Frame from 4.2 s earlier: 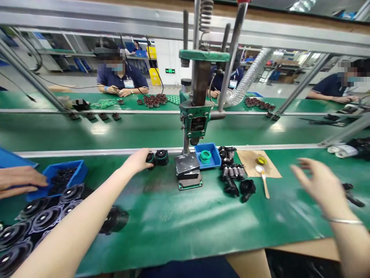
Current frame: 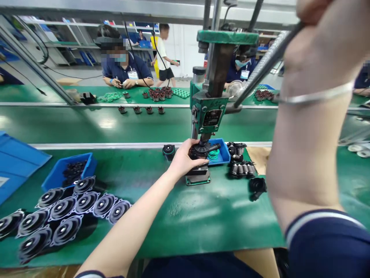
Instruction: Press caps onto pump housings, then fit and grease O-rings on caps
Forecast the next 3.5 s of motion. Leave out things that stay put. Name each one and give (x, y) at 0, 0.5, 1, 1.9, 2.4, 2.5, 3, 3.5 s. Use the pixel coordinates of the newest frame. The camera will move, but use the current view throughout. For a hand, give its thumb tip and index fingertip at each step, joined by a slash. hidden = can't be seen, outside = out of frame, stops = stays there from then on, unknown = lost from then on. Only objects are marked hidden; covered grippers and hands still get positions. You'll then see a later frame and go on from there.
black pump housing: (198, 158) (196, 157) (197, 160) (360, 191) (358, 192) (358, 192) hidden hidden
black pump housing: (169, 152) (169, 152) (169, 152) (174, 151) (182, 196) (190, 200) (199, 197) (200, 198)
black pump cap with spout: (257, 187) (257, 187) (257, 187) (257, 187) (259, 188) (256, 192) (238, 203) (232, 189)
left hand: (207, 161)/(198, 142) (206, 161)/(198, 143) (206, 165)/(196, 149) (175, 153)/(173, 142) (183, 201)/(186, 183) (191, 205)/(194, 185) (201, 208)/(194, 185) (201, 210)/(196, 189)

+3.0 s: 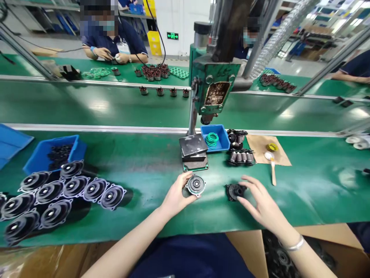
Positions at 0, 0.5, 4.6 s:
black pump housing: (195, 185) (197, 186) (194, 141)
black pump cap with spout: (235, 192) (229, 177) (198, 133)
press lever with red knob: (260, 37) (260, 37) (273, 46)
left hand: (198, 196)/(191, 173) (197, 197)/(193, 177) (205, 146)/(194, 129)
right hand: (240, 197)/(240, 189) (227, 179)/(232, 178) unknown

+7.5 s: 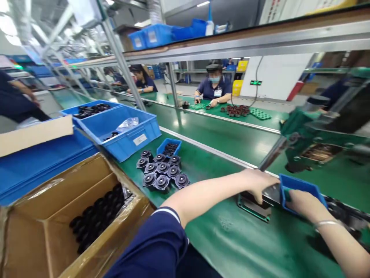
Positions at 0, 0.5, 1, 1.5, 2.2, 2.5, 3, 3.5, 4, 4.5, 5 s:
bunch of green O-rings: hidden (293, 194) (322, 198) (243, 204) (216, 206) (220, 208) (210, 205) (221, 206) (225, 210) (224, 217) (198, 210)
black pump housing: (182, 181) (182, 181) (206, 206) (228, 203) (228, 203) (228, 203) (228, 203) (231, 203) (231, 206) (230, 208) (227, 213)
single green O-ring: hidden hidden hidden hidden hidden (226, 215) (228, 210) (228, 207) (228, 213) (228, 218) hidden
left hand: (260, 201)/(279, 183) (240, 234)/(254, 202) (200, 212)/(217, 202) (232, 208)/(251, 199) (222, 211)/(224, 206) (218, 216)/(229, 212) (217, 214)/(215, 207) (220, 214)/(225, 209) (222, 221)/(223, 210) (221, 220)/(224, 218) (202, 203)/(199, 187)

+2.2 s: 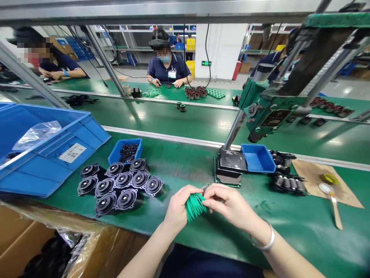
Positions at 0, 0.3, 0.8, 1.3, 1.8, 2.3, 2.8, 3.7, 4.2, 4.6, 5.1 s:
bunch of green O-rings: (195, 206) (198, 212) (188, 211) (197, 209) (200, 213) (202, 215) (176, 215) (196, 216) (190, 222) (198, 222) (178, 210)
black pump housing: (206, 190) (206, 190) (206, 190) (209, 188) (210, 191) (209, 192) (208, 198) (296, 205) stops
black pump housing: (154, 186) (154, 186) (154, 186) (154, 186) (154, 186) (154, 186) (154, 186) (209, 193) stops
single green O-ring: hidden (208, 203) (208, 195) (208, 192) (209, 197) (210, 201) hidden hidden hidden hidden hidden
single green O-ring: hidden hidden hidden hidden hidden hidden hidden hidden hidden (207, 215) (212, 190)
left hand: (203, 200)/(204, 194) (200, 207)/(209, 199) (199, 204)/(195, 198) (202, 201)/(205, 195) (205, 206)/(204, 196) (204, 206)/(206, 203) (182, 200)/(174, 184) (202, 205)/(202, 185) (199, 210)/(196, 206) (202, 215)/(209, 209) (189, 203)/(191, 201)
right hand: (203, 204)/(207, 207) (211, 207)/(217, 212) (217, 195)/(214, 195) (215, 194)/(215, 193) (216, 204)/(215, 195) (217, 203)/(214, 201) (206, 208)/(201, 190) (265, 210)/(267, 190) (210, 210)/(204, 191) (210, 222)/(213, 221) (219, 198)/(220, 198)

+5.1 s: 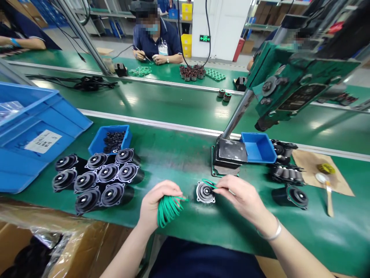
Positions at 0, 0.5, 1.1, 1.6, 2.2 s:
bunch of green O-rings: (169, 210) (190, 206) (193, 218) (180, 209) (141, 196)
black pump housing: (206, 192) (206, 191) (206, 190) (254, 189) hidden
single green O-ring: (209, 185) (206, 195) (205, 198) hidden hidden
left hand: (182, 201)/(185, 199) (199, 200)/(200, 195) (198, 202)/(199, 196) (188, 197)/(191, 197) (128, 188)/(122, 172)
right hand: (217, 194)/(217, 194) (212, 205)/(214, 193) (215, 203)/(211, 195) (246, 191)/(244, 180) (236, 199)/(235, 189)

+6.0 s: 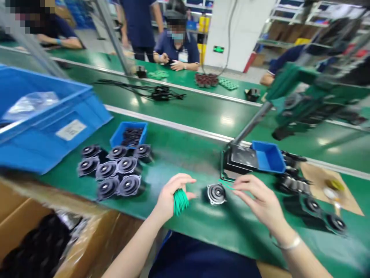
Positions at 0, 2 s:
bunch of green O-rings: (180, 202) (171, 214)
black pump housing: (130, 185) (177, 191)
left hand: (197, 193)/(195, 182) (179, 200)/(176, 183)
right hand: (237, 193)/(234, 193) (254, 202)/(255, 185)

